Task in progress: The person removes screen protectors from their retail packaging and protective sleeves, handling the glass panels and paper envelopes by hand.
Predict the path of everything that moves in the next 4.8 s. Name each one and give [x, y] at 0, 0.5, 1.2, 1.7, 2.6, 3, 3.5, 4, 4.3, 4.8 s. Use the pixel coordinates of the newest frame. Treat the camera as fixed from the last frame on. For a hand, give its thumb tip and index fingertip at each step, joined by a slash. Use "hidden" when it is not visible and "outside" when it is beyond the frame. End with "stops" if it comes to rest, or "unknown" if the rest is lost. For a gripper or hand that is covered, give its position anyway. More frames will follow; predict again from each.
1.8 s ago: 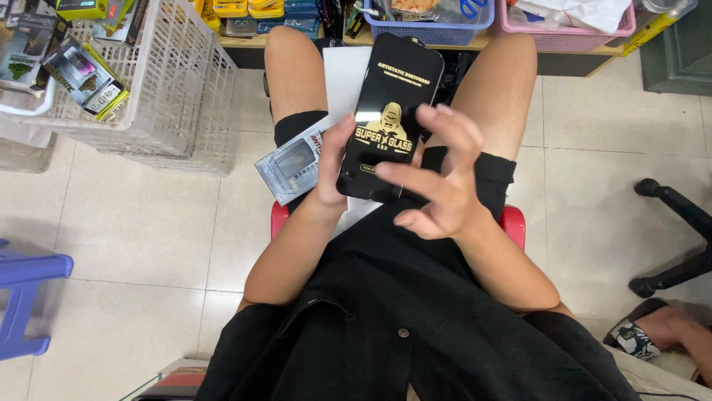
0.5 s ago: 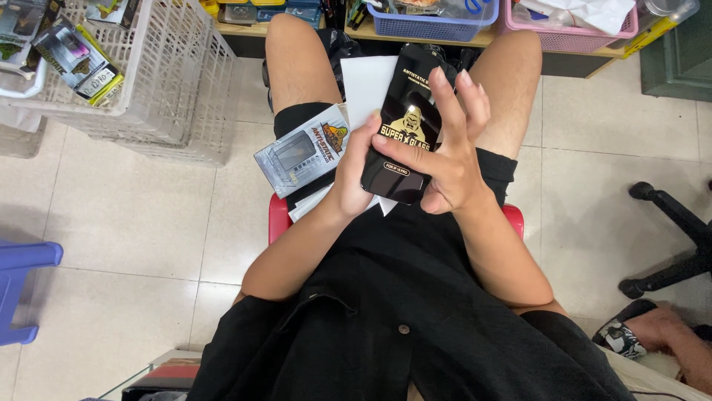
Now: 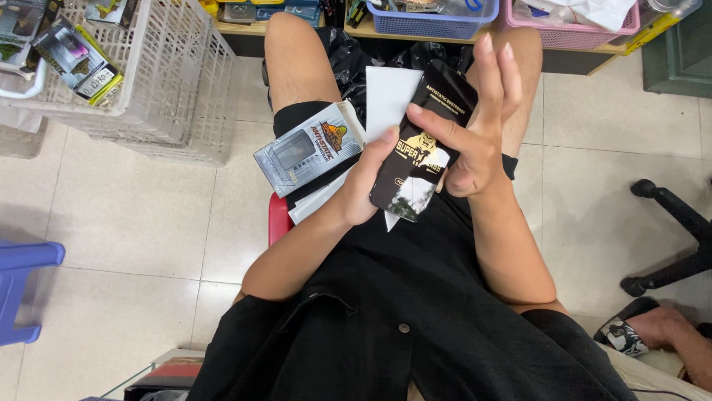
black Super Glass screen protector: [423, 143] [433, 163] [440, 187] [558, 168] [467, 165] [456, 155] [462, 129] [451, 124] [448, 121] [432, 118]
white translucent protective sleeve: [387, 111] [409, 126] [389, 195] [384, 167] [391, 169] [393, 164] [402, 177] [402, 166] [399, 165] [389, 156]
left hand: [386, 127]/[429, 148] [407, 146]/[445, 174] [417, 177]/[430, 159] [399, 163]/[397, 138] [412, 174]/[410, 152] [410, 171]/[406, 153] [428, 167]/[428, 153] [419, 154]/[416, 141] [420, 152]/[418, 139] [409, 145]/[408, 127]
right hand: [465, 183]/[407, 107] [504, 143]/[451, 77] [459, 176]/[456, 153] [639, 185]/[678, 159] [495, 158]/[561, 151] [494, 159]/[551, 142] [487, 140]/[511, 113] [542, 137]/[598, 76] [509, 150]/[507, 95] [480, 158]/[463, 105]

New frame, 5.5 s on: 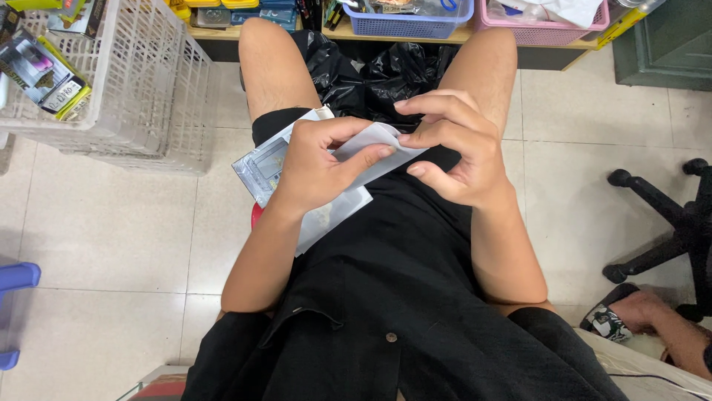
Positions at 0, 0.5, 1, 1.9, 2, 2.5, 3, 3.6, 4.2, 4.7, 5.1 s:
white translucent protective sleeve: [367, 157] [390, 126] [393, 101] [411, 112] [393, 118] hidden hidden hidden hidden hidden hidden
silver anti-static retail box: [271, 162] [271, 162] [294, 148] [324, 105] [327, 111] [306, 140] [298, 151] [299, 165] stops
second white translucent protective sleeve: [328, 215] [328, 215] [328, 215] [328, 215] [328, 215] [323, 211] [342, 188] [387, 156] [412, 186] [414, 213] [407, 203]
second black glass screen protector: hidden hidden hidden hidden hidden hidden hidden hidden hidden [453, 176] [481, 190]
left hand: [388, 153]/[387, 134] [356, 147]/[342, 133] [325, 170]/[319, 109] [353, 130]/[346, 63] [358, 134]/[353, 68] [331, 167]/[325, 66] [324, 175]/[315, 95] [358, 147]/[346, 87] [409, 206]/[430, 179] [406, 239]/[431, 186] [393, 222]/[416, 181]
right hand: [404, 164]/[406, 140] [413, 121]/[413, 100] [433, 101]/[449, 94] [444, 118]/[472, 98] [427, 131]/[444, 94] [347, 189]/[355, 160] [365, 160]/[370, 156] [427, 116]/[432, 110] [447, 157]/[451, 156] [443, 181]/[455, 170] [515, 182]/[513, 171]

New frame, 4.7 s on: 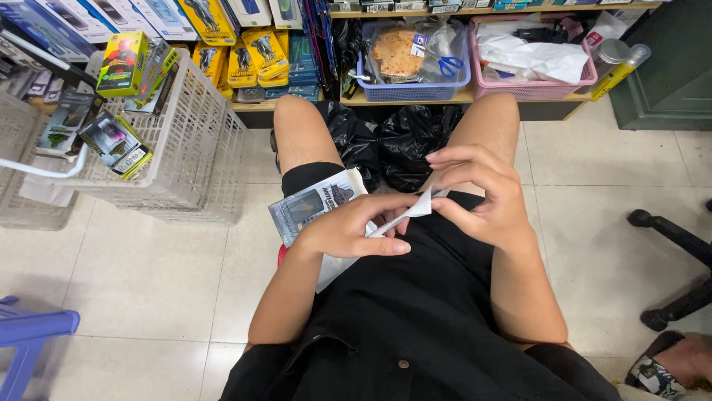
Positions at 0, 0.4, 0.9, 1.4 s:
second white translucent protective sleeve: [403, 215] [404, 215] [418, 204] [405, 209]
second black glass screen protector: [438, 193] [462, 202] [428, 226] [422, 222]
left hand: [405, 251]/[425, 207] [395, 240]/[413, 206] [402, 247]/[424, 215] [395, 253]/[440, 209]
right hand: [431, 198]/[439, 187] [488, 192]/[486, 184] [450, 197]/[445, 193] [445, 191]/[436, 184]

